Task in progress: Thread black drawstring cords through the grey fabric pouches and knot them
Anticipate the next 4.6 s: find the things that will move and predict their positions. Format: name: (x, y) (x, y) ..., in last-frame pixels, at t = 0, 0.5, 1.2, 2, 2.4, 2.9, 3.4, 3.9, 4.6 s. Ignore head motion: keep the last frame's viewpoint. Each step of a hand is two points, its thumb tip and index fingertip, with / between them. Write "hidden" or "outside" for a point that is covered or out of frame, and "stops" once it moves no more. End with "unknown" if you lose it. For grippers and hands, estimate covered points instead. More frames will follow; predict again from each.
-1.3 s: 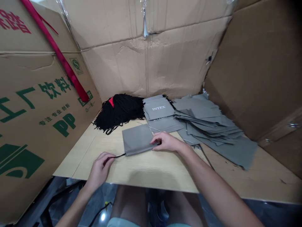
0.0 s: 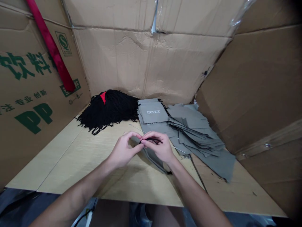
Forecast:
grey pouch with black drawstring: (153, 159) (146, 172) (145, 176) (140, 169) (143, 166) (142, 173) (142, 176) (141, 171) (140, 171)
left hand: (143, 145)/(141, 140) (137, 140)/(138, 138) (142, 141)/(143, 146) (136, 131)/(138, 135) (140, 133)/(142, 132) (143, 141)/(144, 143) (143, 143)/(147, 144) (144, 139)/(140, 136) (142, 137)/(140, 135)
right hand: (142, 142)/(142, 141) (134, 133)/(137, 130) (144, 132)/(147, 129) (145, 133)/(143, 133) (145, 136)/(143, 137) (140, 138)/(142, 142) (144, 141)/(142, 139) (143, 138)/(142, 134) (142, 139)/(142, 135)

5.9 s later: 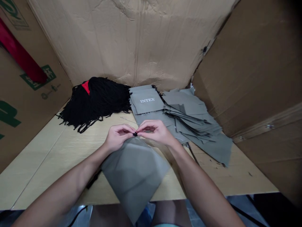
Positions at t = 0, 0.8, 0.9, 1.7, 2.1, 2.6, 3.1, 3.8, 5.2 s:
grey pouch with black drawstring: (135, 176) (129, 182) (130, 182) (131, 175) (132, 176) (132, 177) (132, 175) (135, 175) (131, 175)
left hand: (135, 134)/(133, 134) (136, 140)/(134, 138) (136, 140)/(135, 138) (137, 137)/(134, 133) (137, 138)/(137, 133) (137, 137)/(136, 133) stops
right hand: (138, 135)/(138, 133) (139, 142)/(137, 141) (139, 141)/(138, 140) (137, 134)/(137, 134) (138, 131)/(139, 133) (137, 131)/(138, 129) (137, 133)/(141, 128) (136, 132)/(139, 129) (139, 130)/(139, 129)

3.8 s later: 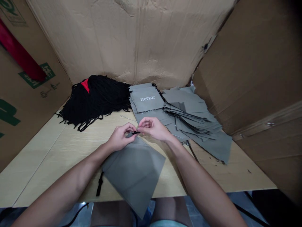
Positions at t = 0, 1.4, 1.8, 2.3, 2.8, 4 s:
grey pouch with black drawstring: (135, 173) (131, 173) (130, 173) (132, 171) (133, 171) (127, 174)

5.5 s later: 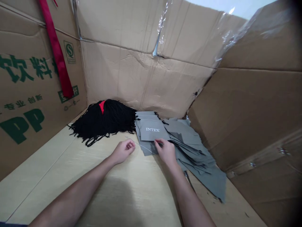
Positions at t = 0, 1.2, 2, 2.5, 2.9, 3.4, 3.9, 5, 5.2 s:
grey INTEX pouch: (176, 137) (175, 132) (153, 136) (151, 189) (138, 186) (151, 194) stops
black drawstring cord: hidden hidden hidden hidden hidden (95, 128) (124, 135) (126, 140) (125, 140)
left hand: (135, 148)/(134, 147) (135, 150)/(135, 150) (119, 128)/(125, 133) (133, 154)/(136, 156) (109, 128)/(103, 123) (94, 125)/(98, 125) (125, 135)/(128, 141) (123, 131)/(126, 138) (123, 132)/(125, 138)
right hand: (155, 143)/(154, 142) (177, 137)/(178, 135) (176, 147)/(177, 143) (146, 158)/(145, 149) (126, 160)/(124, 155) (134, 155)/(135, 154) (138, 151)/(138, 143) (133, 150)/(131, 144) (129, 150)/(123, 146)

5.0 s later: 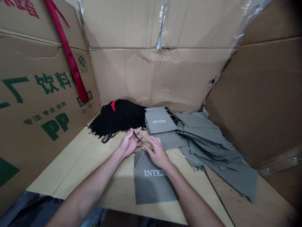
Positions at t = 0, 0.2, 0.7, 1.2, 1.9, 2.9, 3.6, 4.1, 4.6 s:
black drawstring cord: (137, 136) (136, 136) (137, 137) (136, 135) (143, 139) (158, 151) (158, 161) (150, 144) (148, 136)
left hand: (133, 128)/(136, 134) (133, 128)/(136, 134) (133, 128)/(135, 134) (133, 128)/(136, 134) (150, 143)/(150, 152) (163, 168)/(166, 167) (146, 140)/(147, 135) (146, 140)/(145, 143) (104, 126)/(107, 126)
right hand: (144, 145)/(141, 139) (140, 145)/(134, 142) (141, 143)/(140, 142) (145, 141)/(145, 140) (151, 136)/(144, 144) (176, 158)/(177, 165) (173, 156)/(175, 161) (162, 142)/(163, 146) (188, 129)/(184, 132)

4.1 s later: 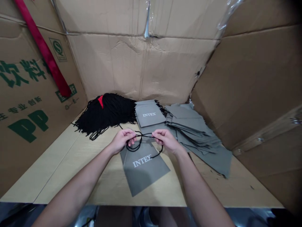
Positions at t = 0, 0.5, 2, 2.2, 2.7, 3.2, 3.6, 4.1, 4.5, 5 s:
black drawstring cord: (141, 137) (138, 129) (135, 133) (136, 133) (126, 133) (123, 132) (123, 132) (131, 133) (133, 131) (142, 137)
long metal threading needle: (170, 145) (170, 145) (170, 145) (170, 145) (170, 145) (149, 138) (152, 139) (165, 143) (171, 136) (199, 127)
left hand: (136, 133)/(135, 136) (91, 122)/(95, 122) (128, 130)/(131, 129) (131, 133)/(133, 130) (142, 140)/(142, 139) (142, 140)/(143, 140) (141, 144)/(143, 144) (124, 123)/(125, 119) (129, 128)/(130, 130) (126, 126)/(127, 126)
right hand: (152, 134)/(153, 138) (176, 120)/(172, 123) (147, 134)/(144, 133) (147, 133)/(143, 133) (143, 139)/(146, 138) (152, 134)/(152, 130) (153, 137)/(153, 133) (149, 137)/(147, 136) (160, 132)/(156, 132) (183, 119)/(180, 118)

